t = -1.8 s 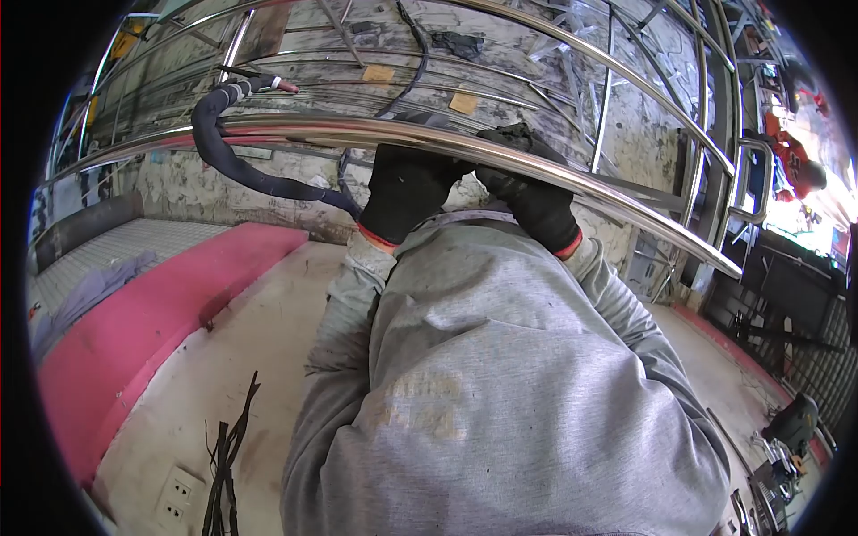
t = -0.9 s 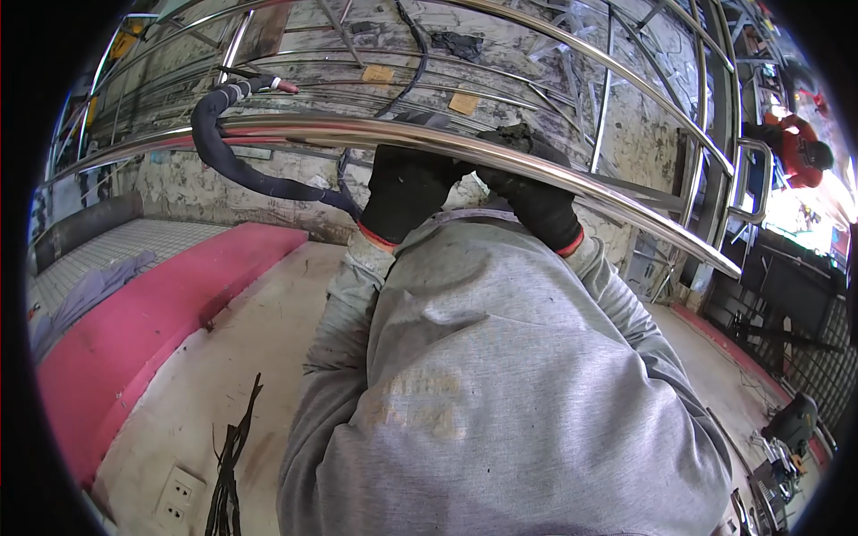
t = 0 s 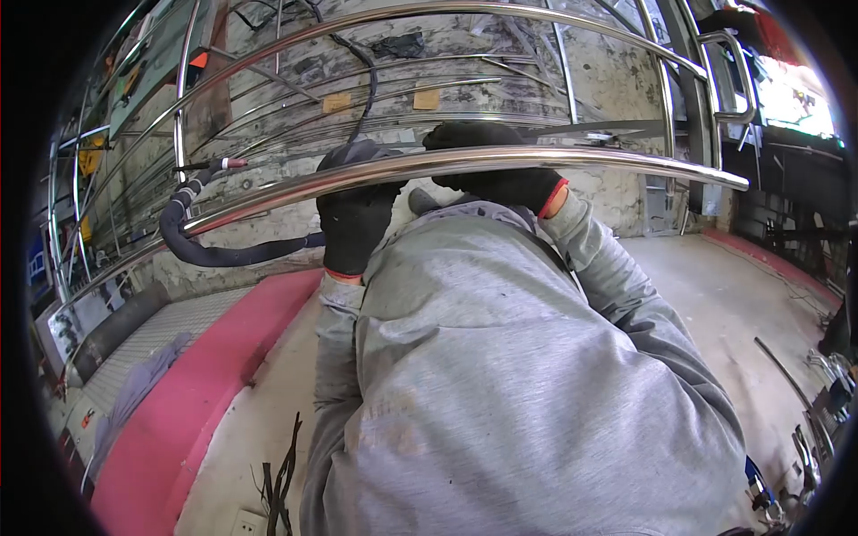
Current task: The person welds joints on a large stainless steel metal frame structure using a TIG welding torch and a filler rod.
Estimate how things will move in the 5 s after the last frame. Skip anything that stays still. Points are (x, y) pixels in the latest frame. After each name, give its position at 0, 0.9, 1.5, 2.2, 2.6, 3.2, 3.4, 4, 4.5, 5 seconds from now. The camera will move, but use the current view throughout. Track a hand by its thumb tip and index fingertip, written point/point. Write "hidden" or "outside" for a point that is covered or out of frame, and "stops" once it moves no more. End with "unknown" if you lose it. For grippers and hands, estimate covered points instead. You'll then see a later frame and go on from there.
left hand: (400, 175)/(387, 152) (402, 175)/(390, 156) (405, 174)/(389, 157) (402, 176)/(385, 154) (402, 177)/(384, 154) (391, 176)/(371, 161) (386, 183)/(363, 166) (382, 182)/(362, 164) (401, 180)/(383, 156) (386, 166)/(378, 152)
right hand: (439, 175)/(434, 145) (428, 176)/(423, 158) (433, 175)/(420, 138) (437, 176)/(424, 154) (430, 174)/(418, 154) (414, 178)/(407, 159) (413, 179)/(410, 161) (414, 174)/(405, 157) (418, 183)/(409, 167) (433, 181)/(430, 145)

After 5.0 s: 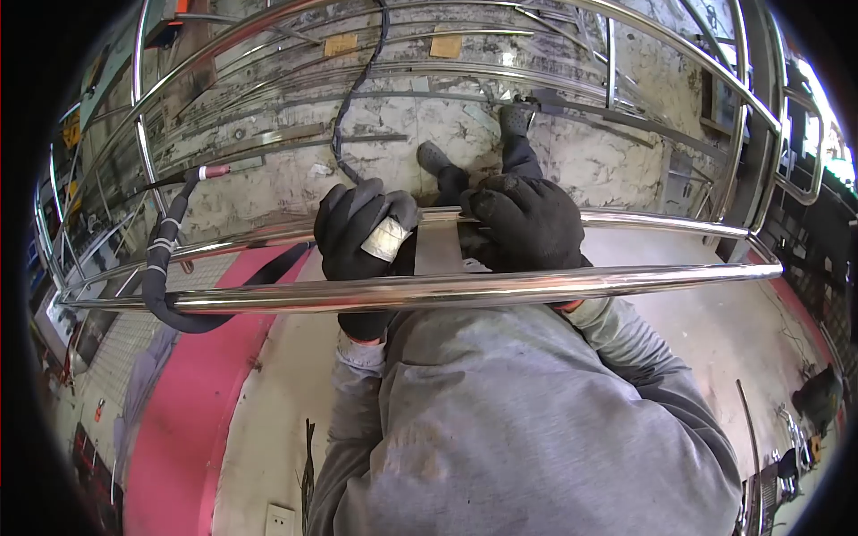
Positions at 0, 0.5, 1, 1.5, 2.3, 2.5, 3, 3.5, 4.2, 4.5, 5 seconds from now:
left hand: (409, 213)/(399, 202) (415, 220)/(401, 200) (416, 212)/(404, 200) (417, 224)/(398, 199) (428, 234)/(405, 203) (432, 245)/(408, 203) (375, 303)/(363, 278) (123, 410)/(93, 400) (395, 265)/(373, 264) (426, 244)/(409, 226) (428, 232)/(407, 211)
right hand: (468, 240)/(471, 202) (465, 239)/(477, 203) (467, 241)/(473, 213) (466, 240)/(468, 209) (458, 252)/(442, 207) (454, 246)/(434, 223) (434, 243)/(430, 217) (443, 233)/(440, 213) (459, 249)/(445, 224) (481, 246)/(476, 213) (454, 236)/(450, 218)

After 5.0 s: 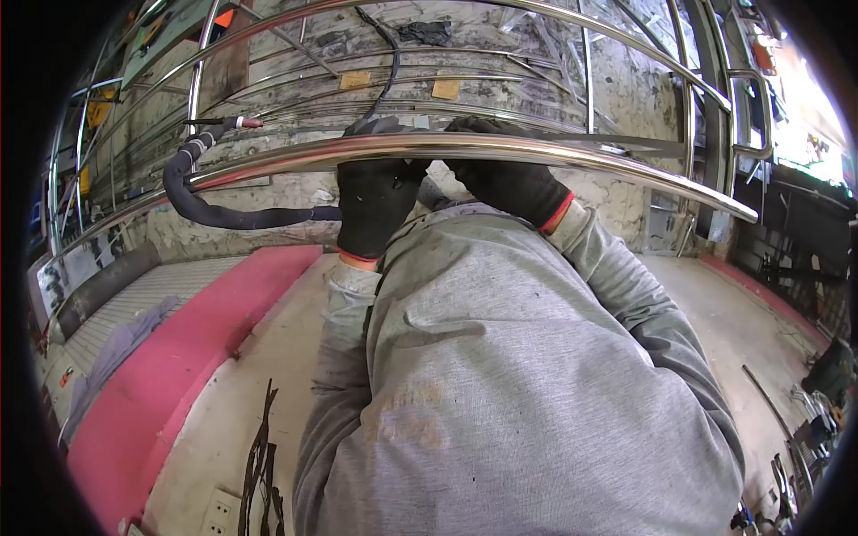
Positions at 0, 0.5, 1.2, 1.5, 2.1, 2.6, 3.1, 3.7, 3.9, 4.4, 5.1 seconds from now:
TIG welding torch with pink nozzle: (197, 146) (197, 146) (197, 146) (197, 146) (198, 147) (204, 138) (201, 123) (211, 133) (204, 145) stops
left hand: (428, 161)/(413, 142) (428, 160)/(410, 147) (426, 163)/(413, 144) (395, 196)/(384, 175) (183, 146)/(183, 118) (205, 133)/(191, 144) (195, 134)/(189, 141) (195, 128)/(177, 122) (224, 186)/(214, 154) (417, 157)/(407, 139) (418, 146)/(418, 139)
right hand: (451, 160)/(448, 143) (453, 162)/(449, 145) (454, 165)/(447, 136) (448, 169)/(440, 145) (453, 162)/(437, 134) (443, 168)/(441, 139) (445, 167)/(438, 143) (479, 163)/(472, 125) (487, 164)/(483, 127) (464, 163)/(468, 138) (467, 164)/(469, 139)

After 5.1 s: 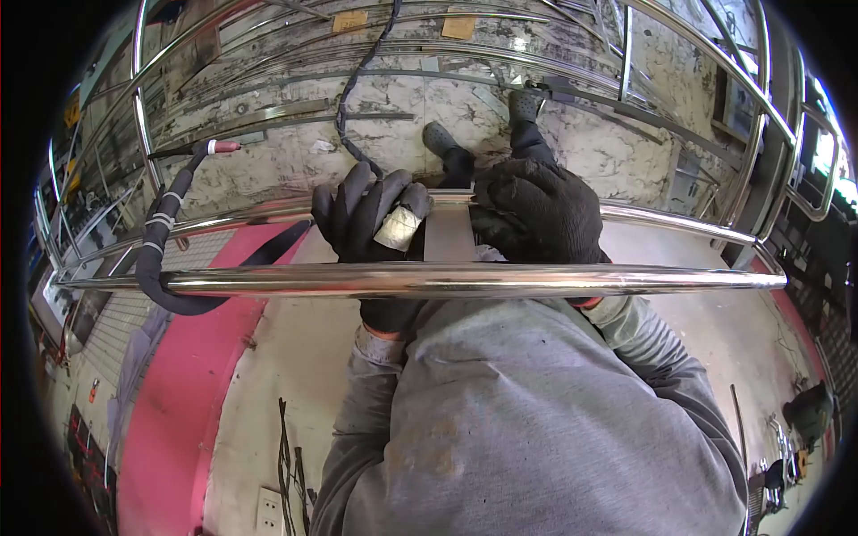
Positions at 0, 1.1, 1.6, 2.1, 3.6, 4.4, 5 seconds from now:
TIG welding torch with pink nozzle: (165, 214) (165, 214) (165, 214) (165, 214) (147, 362) (337, 336) (399, 293)
small flat steel plate: (449, 233) (441, 223) hidden hidden hidden (445, 201) (433, 154)
left hand: (422, 196)/(422, 193) (438, 239)/(411, 198) (426, 226)/(408, 202) (386, 310)/(372, 280) (170, 376)/(143, 361) (336, 358)/(332, 330) (400, 313)/(402, 301)
right hand: (485, 226)/(491, 195) (464, 230)/(456, 212) (459, 218)/(455, 199) (453, 209)/(457, 183) (469, 186)/(462, 161) (453, 206)/(444, 210) (454, 174)/(442, 163)

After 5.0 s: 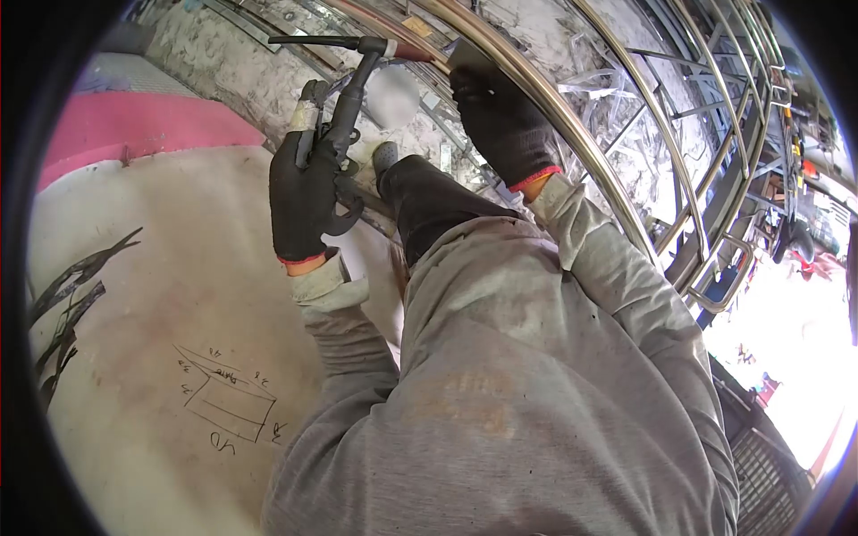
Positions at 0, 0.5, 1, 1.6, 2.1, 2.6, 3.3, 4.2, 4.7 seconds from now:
TIG welding torch with pink nozzle: (339, 131) (350, 129) (352, 133) (354, 134) (357, 133) stops
left hand: (331, 138)/(338, 136) (345, 140)/(343, 125) (354, 144)/(348, 134) (353, 150)/(350, 140) (359, 148)/(347, 131) (363, 152)/(357, 147) (360, 155)/(357, 149) (356, 153)/(351, 140) (365, 149)/(354, 134)
right hand: (467, 80)/(463, 71) (489, 61)/(479, 56) (471, 67)/(465, 66) (461, 73)/(455, 68) (460, 68)/(458, 68) (457, 99)/(452, 67) (457, 80)/(456, 73) (459, 78)/(454, 79) (456, 79)/(457, 69)

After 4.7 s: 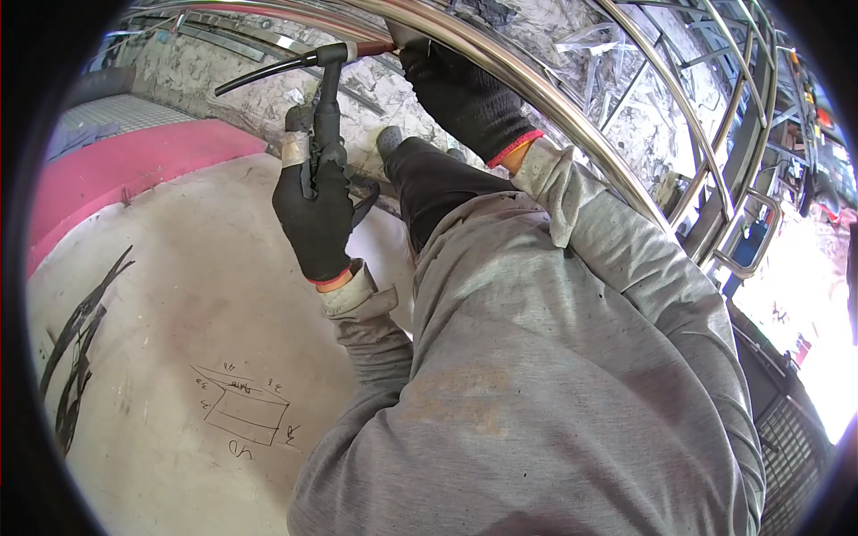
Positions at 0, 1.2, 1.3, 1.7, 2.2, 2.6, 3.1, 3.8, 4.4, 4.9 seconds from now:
TIG welding torch with pink nozzle: (327, 134) (325, 133) (326, 133) (190, 176) hidden outside hidden outside stops
left hand: (330, 151)/(319, 137) (328, 151)/(321, 148) (328, 151)/(306, 136) (174, 179)/(168, 156) unknown
right hand: (409, 59)/(410, 47) (412, 42)/(408, 45) (405, 53)/(406, 58) (411, 93)/(432, 58) (440, 89)/(451, 51) (441, 68)/(439, 51) (450, 50)/(445, 36) (416, 55)/(421, 30) (416, 60)/(417, 40) (409, 47)/(420, 37)

